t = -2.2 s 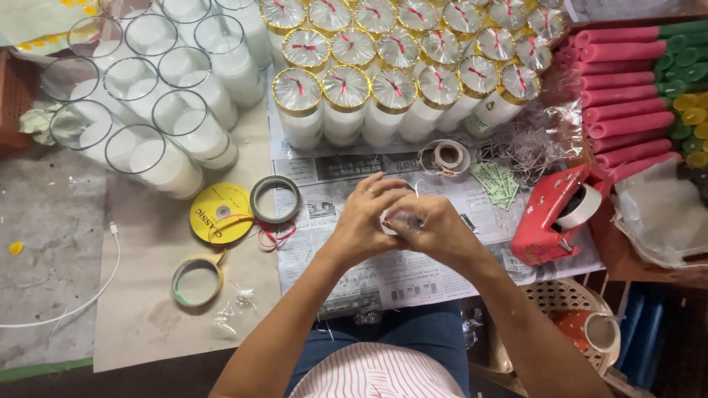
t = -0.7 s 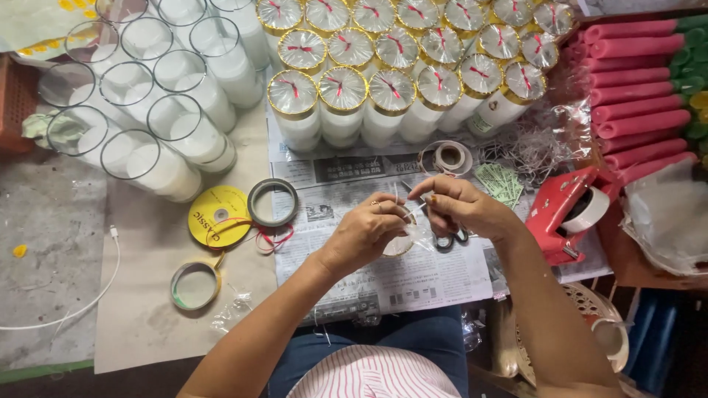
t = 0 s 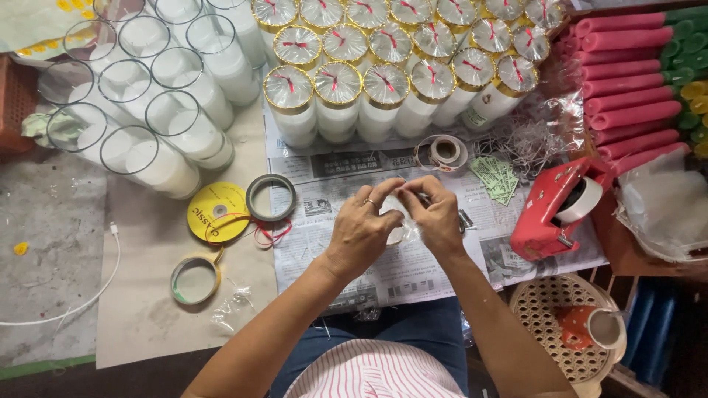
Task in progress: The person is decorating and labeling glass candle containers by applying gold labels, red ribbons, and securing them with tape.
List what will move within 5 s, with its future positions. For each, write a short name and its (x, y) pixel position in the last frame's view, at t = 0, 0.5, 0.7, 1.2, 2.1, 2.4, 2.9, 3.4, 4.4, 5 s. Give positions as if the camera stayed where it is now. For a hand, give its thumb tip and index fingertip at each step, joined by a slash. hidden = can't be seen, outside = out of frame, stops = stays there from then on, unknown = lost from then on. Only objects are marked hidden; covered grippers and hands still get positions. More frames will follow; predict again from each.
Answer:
white glass candle with gold rim and cellophane wrap: (393, 224) (394, 224) (393, 222) (418, 235) (390, 262) (384, 246) (388, 240) (391, 240) (578, 353) (386, 238)
left hand: (401, 216)/(394, 220) (398, 212)/(397, 218) (399, 209)/(397, 216) (430, 223)/(422, 233) (403, 257)/(402, 267) (393, 235)/(392, 246) (388, 237)/(399, 239) (390, 231)/(398, 233) (550, 361)/(577, 372) (378, 236)/(390, 233)
right hand: (394, 190)/(397, 187) (417, 210)/(414, 219) (420, 221)/(416, 236) (394, 266)/(394, 274) (391, 222)/(387, 229) (401, 217)/(404, 226) (412, 198)/(407, 212) (434, 249)/(427, 258) (527, 246)/(512, 258) (427, 244)/(419, 258)

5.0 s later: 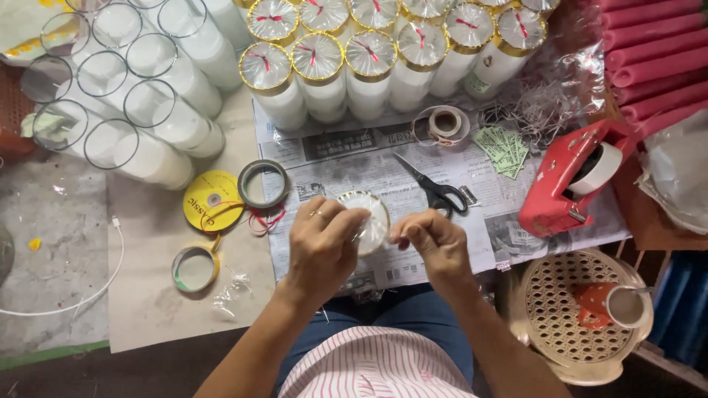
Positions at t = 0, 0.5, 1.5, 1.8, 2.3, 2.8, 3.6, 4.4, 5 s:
white glass candle with gold rim and cellophane wrap: (363, 223) (376, 208) (382, 211) (370, 210) stops
left hand: (353, 221)/(366, 218) (373, 204)/(376, 198) (374, 185)/(367, 187) (356, 204)/(352, 210) (354, 207)/(343, 213) (352, 199)/(355, 202) (350, 202)/(355, 202) (361, 230)/(358, 242) (346, 209)/(342, 206)
right hand: (408, 227)/(402, 243) (410, 217)/(400, 230) (384, 247)/(383, 257) (343, 245)/(351, 253) (335, 182)/(344, 187) (352, 171)/(356, 184) (353, 183)/(363, 191) (362, 168)/(367, 173) (444, 207)/(442, 189)

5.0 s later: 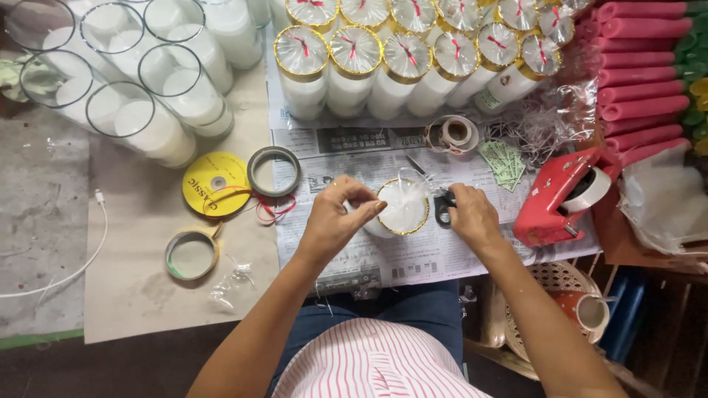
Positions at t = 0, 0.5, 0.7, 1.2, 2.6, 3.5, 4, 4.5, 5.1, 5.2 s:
black-handled scissors: (438, 196) (458, 204) (474, 267) (428, 252) (431, 264) (437, 216) stops
thin red ribbon: (273, 209) (273, 209) (273, 209) (273, 209) (273, 209) (273, 209) (272, 207) (287, 224) (328, 264) (327, 262)
left hand: (384, 205)/(378, 202) (410, 176)/(402, 174) (397, 185)/(393, 184) (389, 193)/(383, 201) (394, 182)/(391, 187) (265, 251)/(264, 239) (263, 218)/(259, 204) (324, 238)/(324, 238) (338, 271)/(339, 269) (331, 269)/(331, 267)
right hand: (451, 211)/(451, 194) (463, 228)/(472, 203) (483, 301)/(461, 265) (453, 278)/(416, 263) (455, 291)/(411, 269) (441, 229)/(444, 207) (422, 271)/(425, 252) (342, 255)/(334, 244) (396, 247)/(391, 245) (411, 244)/(409, 241)

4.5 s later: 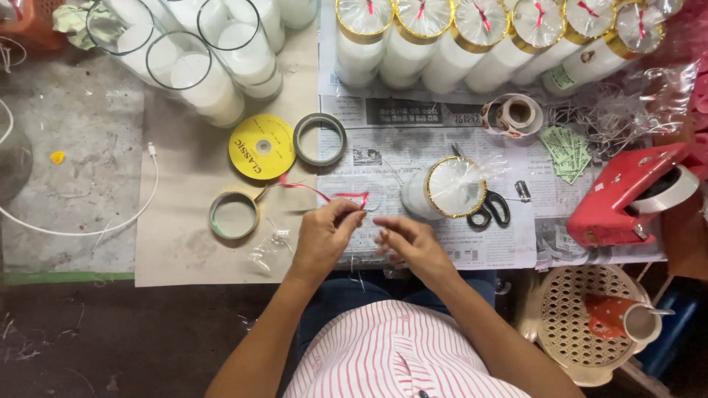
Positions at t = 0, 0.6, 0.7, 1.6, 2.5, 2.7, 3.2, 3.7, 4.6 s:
thin red ribbon: (330, 197) (369, 241) (368, 238) (443, 182) (443, 160) (446, 163) (446, 160) (440, 163) (439, 153)
left hand: (366, 214)/(366, 214) (375, 249)/(376, 247) (368, 246)/(369, 244) (447, 188)/(453, 165) (456, 155)/(454, 159) (464, 145)/(463, 144) (454, 170)/(453, 175) (446, 187)/(445, 173) (456, 176)/(455, 176)
right hand: (382, 233)/(373, 221) (442, 232)/(437, 230) (459, 231)/(456, 227) (483, 200)/(485, 200) (457, 176)/(457, 176) (459, 178)/(452, 178) (460, 172)/(457, 169) (463, 174)/(459, 167) (461, 168)/(461, 160)

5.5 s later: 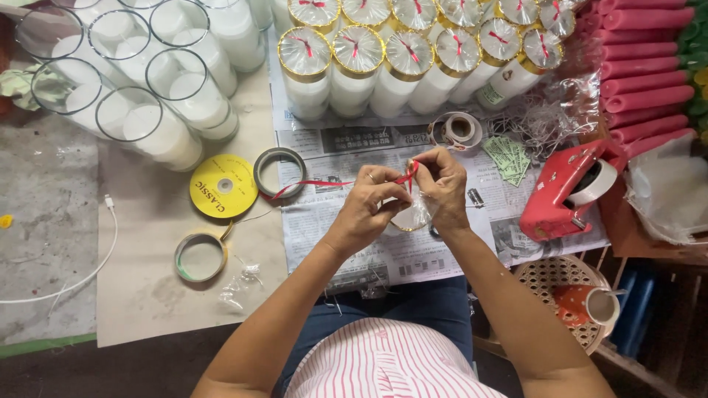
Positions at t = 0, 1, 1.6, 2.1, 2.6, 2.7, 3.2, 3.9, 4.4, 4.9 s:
white glass candle with gold rim and cellophane wrap: (408, 210) (413, 200) (407, 199) (407, 199) (405, 201) (408, 202) (406, 204) (406, 200) (406, 198) (421, 149)
black-handled scissors: (436, 224) (458, 216) (425, 253) (411, 225) (501, 245) (495, 244) (457, 202) (439, 215) stops
thin red ribbon: (389, 180) (338, 179) (374, 194) (323, 200) stops
left hand: (411, 206)/(410, 203) (435, 219)/(412, 175) (391, 191)/(382, 194) (390, 194)/(383, 198) (432, 197)/(427, 180) (434, 192)/(428, 186) (431, 180)/(436, 180) (369, 259)/(372, 253) (376, 276)/(384, 243) (371, 269)/(374, 246)
right hand: (410, 161)/(411, 161) (453, 243)/(460, 218) (444, 278)/(411, 258) (422, 253)/(406, 239) (505, 285)/(494, 241) (494, 286)/(493, 242) (473, 227)/(464, 184) (447, 230)/(442, 211) (379, 227)/(410, 157) (413, 156)/(456, 88)

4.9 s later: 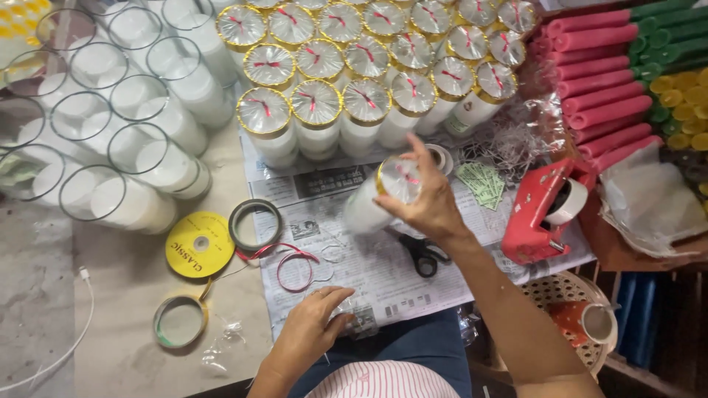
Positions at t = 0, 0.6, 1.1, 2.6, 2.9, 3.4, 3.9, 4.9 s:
white glass candle with gold rim and cellophane wrap: (385, 193) (308, 188) (216, 156) (223, 107) stops
black-handled scissors: (417, 250) (417, 250) (417, 250) (417, 250) (417, 250) (402, 243) (412, 240) (420, 246)
plain white candle in clear glass: (116, 201) (116, 201) (116, 201) (116, 201) (122, 201) (200, 246) (356, 276) (359, 242)
left hand: (350, 316)/(352, 292) (326, 201)/(276, 171) (246, 160)/(173, 150) (191, 220)/(183, 222) (166, 197)/(81, 222) (254, 263)/(173, 232) (330, 275)/(347, 231) (377, 269)/(341, 216)
right hand: (376, 202)/(410, 133) (291, 213)/(288, 144) (299, 224)/(288, 172) (358, 296)/(348, 276) (362, 313)/(350, 295) (403, 259)/(408, 235) (415, 250)/(422, 236) (452, 233)/(460, 229)

